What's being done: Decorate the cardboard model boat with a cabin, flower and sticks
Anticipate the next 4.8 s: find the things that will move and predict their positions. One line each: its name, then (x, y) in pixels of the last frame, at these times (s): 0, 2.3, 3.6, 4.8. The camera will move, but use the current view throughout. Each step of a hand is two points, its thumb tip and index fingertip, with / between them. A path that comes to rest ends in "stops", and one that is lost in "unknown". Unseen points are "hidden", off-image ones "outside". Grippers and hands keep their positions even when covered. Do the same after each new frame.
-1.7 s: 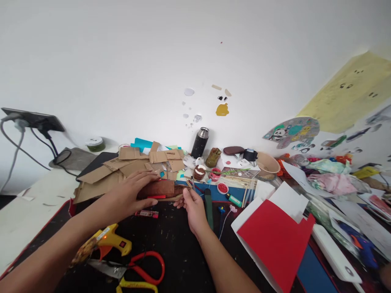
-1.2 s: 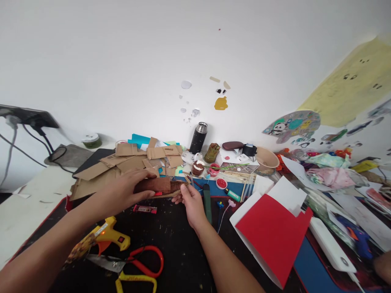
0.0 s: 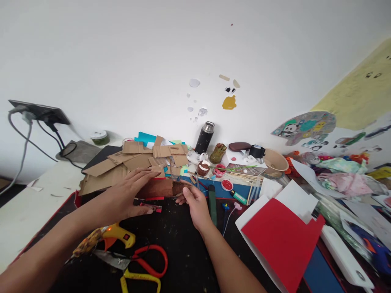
brown cardboard model boat: (159, 190) (159, 193) (166, 178) (165, 181)
left hand: (153, 207)/(159, 173) (159, 174)/(168, 176) (151, 163)/(149, 164) (144, 183)/(132, 176)
right hand: (184, 187)/(178, 183) (193, 182)/(178, 186) (188, 185)/(179, 186) (194, 180)/(187, 184)

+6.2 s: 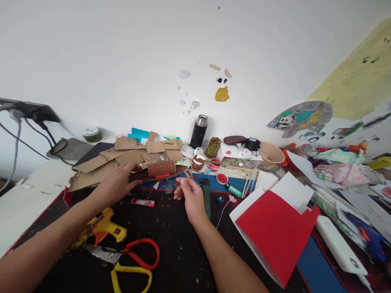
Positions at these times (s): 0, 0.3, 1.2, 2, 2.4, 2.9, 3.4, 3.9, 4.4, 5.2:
left hand: (142, 181)/(140, 172) (139, 179)/(140, 172) (155, 201)/(165, 194) (125, 191)/(127, 192) (130, 179)/(131, 176) (135, 178)/(136, 175) (127, 172)/(124, 173) (124, 172)/(119, 179) (124, 174)/(123, 182) (120, 172)/(116, 178)
right hand: (181, 176)/(175, 181) (179, 178)/(174, 182) (168, 186)/(166, 189) (165, 190)/(163, 193) (165, 190)/(163, 193) (164, 192)/(160, 194) (163, 194)/(159, 195) (163, 196)/(159, 196) stops

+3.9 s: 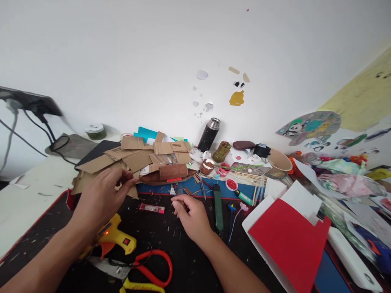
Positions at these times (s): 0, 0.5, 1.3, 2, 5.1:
pink flower on a wire stem: (243, 208) (243, 208) (243, 208) (243, 208) (255, 197)
right hand: (174, 202)/(169, 202) (173, 204)/(168, 204) (172, 204)/(169, 203) (172, 204)/(169, 203) (257, 198)/(257, 196)

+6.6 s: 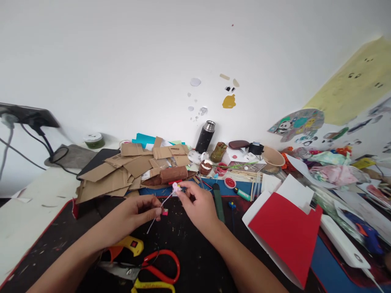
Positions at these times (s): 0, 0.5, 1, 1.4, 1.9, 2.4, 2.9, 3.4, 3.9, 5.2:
brown cardboard model boat: (171, 177) (171, 177) (171, 177) (171, 177) (171, 177) (171, 177) (171, 177) (171, 177) (169, 177) (169, 168)
pink flower on a wire stem: (174, 190) (169, 179) (181, 193) (186, 191) (187, 190) (181, 190) (179, 190) (179, 189) (199, 176) (204, 176)
left hand: (165, 208)/(160, 217) (166, 197)/(156, 209) (171, 210)/(162, 223) (166, 210)/(165, 213) (166, 208)/(166, 211) (163, 205)/(166, 211) (161, 206)/(167, 213) (158, 205)/(163, 206) (151, 173)/(146, 175) unknown
right hand: (177, 190)/(175, 187) (177, 197)/(175, 195) (171, 203)/(170, 208) (177, 198)/(176, 205) (178, 199)/(173, 205) (175, 204)/(171, 212) (175, 203)/(172, 212) (176, 203)/(173, 212) (194, 188)/(189, 195) (197, 185)/(192, 191)

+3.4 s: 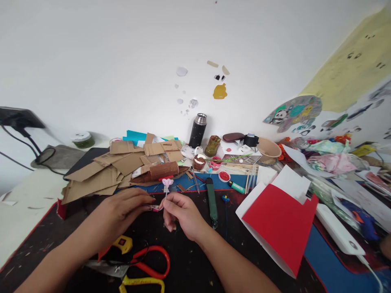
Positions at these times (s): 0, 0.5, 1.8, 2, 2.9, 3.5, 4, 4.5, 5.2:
brown cardboard model boat: (162, 173) (160, 173) (159, 164) (158, 162) (163, 172) (169, 176) (169, 177) (168, 177) (167, 179)
pink flower on a wire stem: (167, 185) (187, 170) (193, 170) (191, 171) (185, 177) (185, 176) (186, 179) (187, 180) (185, 182)
left hand: (145, 202)/(151, 203) (140, 170)/(136, 173) unknown
right hand: (162, 199)/(162, 208) (181, 183)/(178, 190) (185, 180)/(181, 186) (182, 182)/(178, 188) (175, 190)/(171, 194) (180, 187)/(176, 189) (178, 188)/(177, 191) (176, 188)/(176, 190) (177, 187)/(181, 196)

